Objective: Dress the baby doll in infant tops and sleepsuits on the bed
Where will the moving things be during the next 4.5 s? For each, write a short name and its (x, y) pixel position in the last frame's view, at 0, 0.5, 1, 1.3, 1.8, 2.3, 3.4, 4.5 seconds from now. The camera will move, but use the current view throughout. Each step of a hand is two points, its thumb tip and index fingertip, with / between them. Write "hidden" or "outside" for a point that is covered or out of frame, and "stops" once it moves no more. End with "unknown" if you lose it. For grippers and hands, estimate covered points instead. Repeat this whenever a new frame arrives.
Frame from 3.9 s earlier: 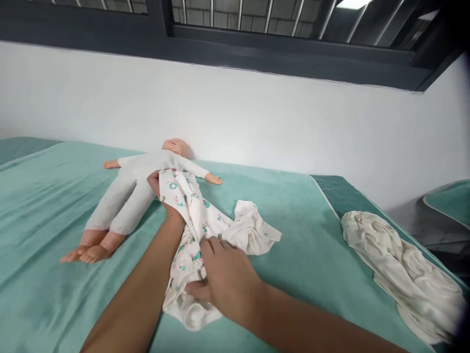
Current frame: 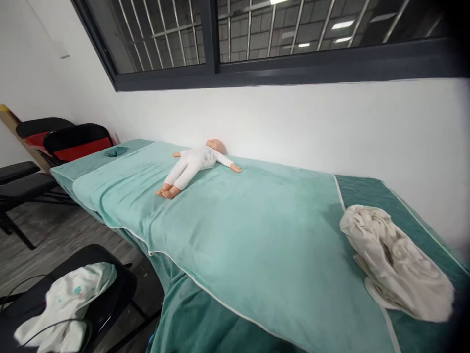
cream long-sleeved infant top: (393, 263) (393, 263) (393, 263) (373, 245) (306, 222) (301, 220) (303, 221) (302, 214)
crumpled cream garment with green print: hidden hidden hidden hidden hidden hidden (320, 192) (382, 236)

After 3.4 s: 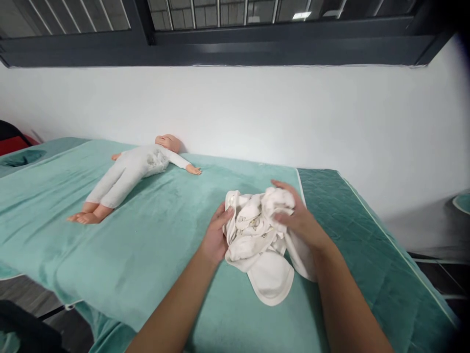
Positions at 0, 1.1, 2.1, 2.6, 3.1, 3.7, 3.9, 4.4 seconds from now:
cream long-sleeved infant top: (258, 245) (258, 234) (243, 236) (260, 228) (242, 242) (239, 238) (239, 235) (242, 219)
crumpled cream garment with green print: (278, 203) (339, 237) (368, 250) stops
left hand: (234, 207)/(237, 199) (224, 201)/(226, 198) (212, 176)/(228, 173) (195, 176)/(206, 172) (202, 185)/(195, 180) (231, 207)/(229, 198) (231, 204)/(224, 189) (235, 191)/(229, 180)
right hand: (270, 212)/(272, 186) (348, 236)/(355, 230) (275, 219)/(302, 206) (330, 217)/(348, 222) (301, 206)/(309, 200) (248, 210)/(255, 204) (247, 208)/(260, 196) (251, 196)/(261, 182)

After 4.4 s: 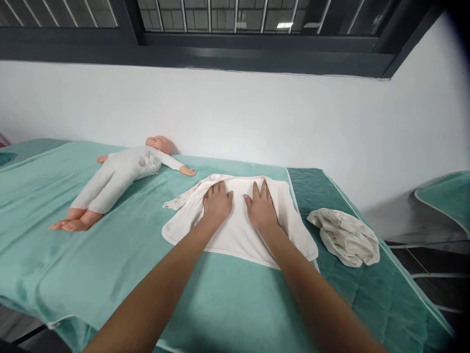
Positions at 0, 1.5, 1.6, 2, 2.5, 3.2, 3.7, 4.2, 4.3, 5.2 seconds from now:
cream long-sleeved infant top: (239, 219) (238, 217) (239, 216) (232, 218) (227, 217) (236, 218) (228, 216) stops
right hand: (247, 196)/(256, 182) (244, 199)/(243, 190) (243, 201)/(240, 193) (242, 203)/(240, 195) (245, 200)/(241, 192) (285, 211)/(293, 215) (271, 215)/(270, 217) (278, 229)/(264, 224) (278, 226)/(265, 225) (316, 202)/(311, 194)

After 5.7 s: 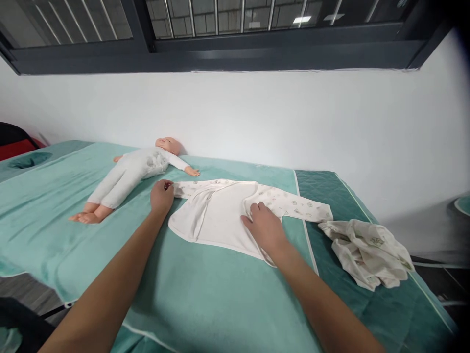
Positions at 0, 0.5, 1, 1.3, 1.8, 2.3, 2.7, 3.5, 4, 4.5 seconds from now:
right hand: (246, 216)/(250, 217) (297, 202)/(298, 205) (278, 206)/(277, 197) (278, 211)/(272, 199) (282, 212)/(267, 200) (236, 235)/(236, 215) (239, 229)/(241, 211) unknown

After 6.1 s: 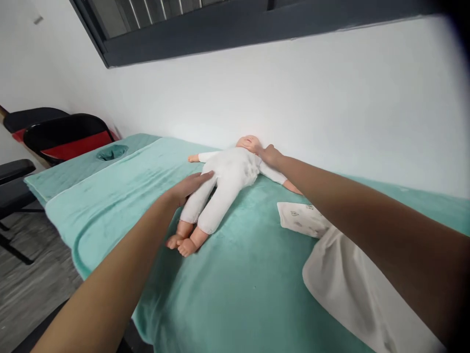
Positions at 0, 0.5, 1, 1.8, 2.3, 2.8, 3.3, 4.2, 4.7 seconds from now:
baby doll: (230, 174) (247, 175) outside outside outside outside outside outside outside
cream long-sleeved infant top: (356, 279) (356, 279) (356, 279) (401, 287) (393, 287) (408, 293) (405, 289) (400, 282) (450, 302)
left hand: (215, 172)/(216, 179) (234, 176)/(238, 181) outside/(433, 250) (381, 229)/(375, 229) (358, 223)/(357, 226) (343, 217)/(345, 221) (339, 213)/(340, 218) (369, 222)/(357, 226) (418, 230)/(405, 233)

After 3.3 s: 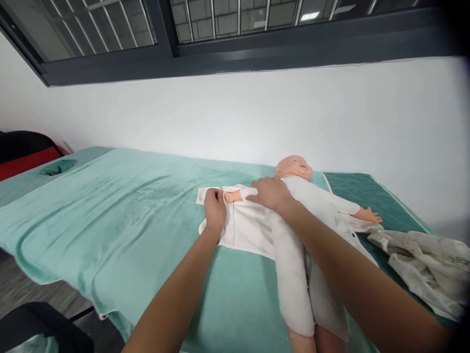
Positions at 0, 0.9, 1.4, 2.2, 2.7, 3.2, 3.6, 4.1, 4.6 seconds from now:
baby doll: (301, 216) (300, 213) (298, 210) (285, 212) (285, 212) (285, 212) (285, 212) (276, 211) (272, 211)
cream long-sleeved infant top: (251, 227) (251, 224) (254, 225) (264, 211) (266, 202) (268, 208) (273, 226) (320, 242) (327, 242)
left hand: (220, 191)/(222, 194) (235, 194)/(233, 198) (248, 193)/(246, 196) (281, 194)/(282, 194) (275, 229)/(271, 212) (298, 235)/(292, 237) (287, 195)/(286, 188) (328, 185)/(326, 179) (319, 196)/(327, 192)
right hand: (248, 196)/(255, 193) (307, 174)/(304, 173) (326, 190)/(320, 191) (301, 197)/(293, 195) (302, 197)/(294, 196) (303, 197)/(294, 196) (307, 196)/(295, 195) (301, 197)/(296, 186) (314, 208)/(300, 194)

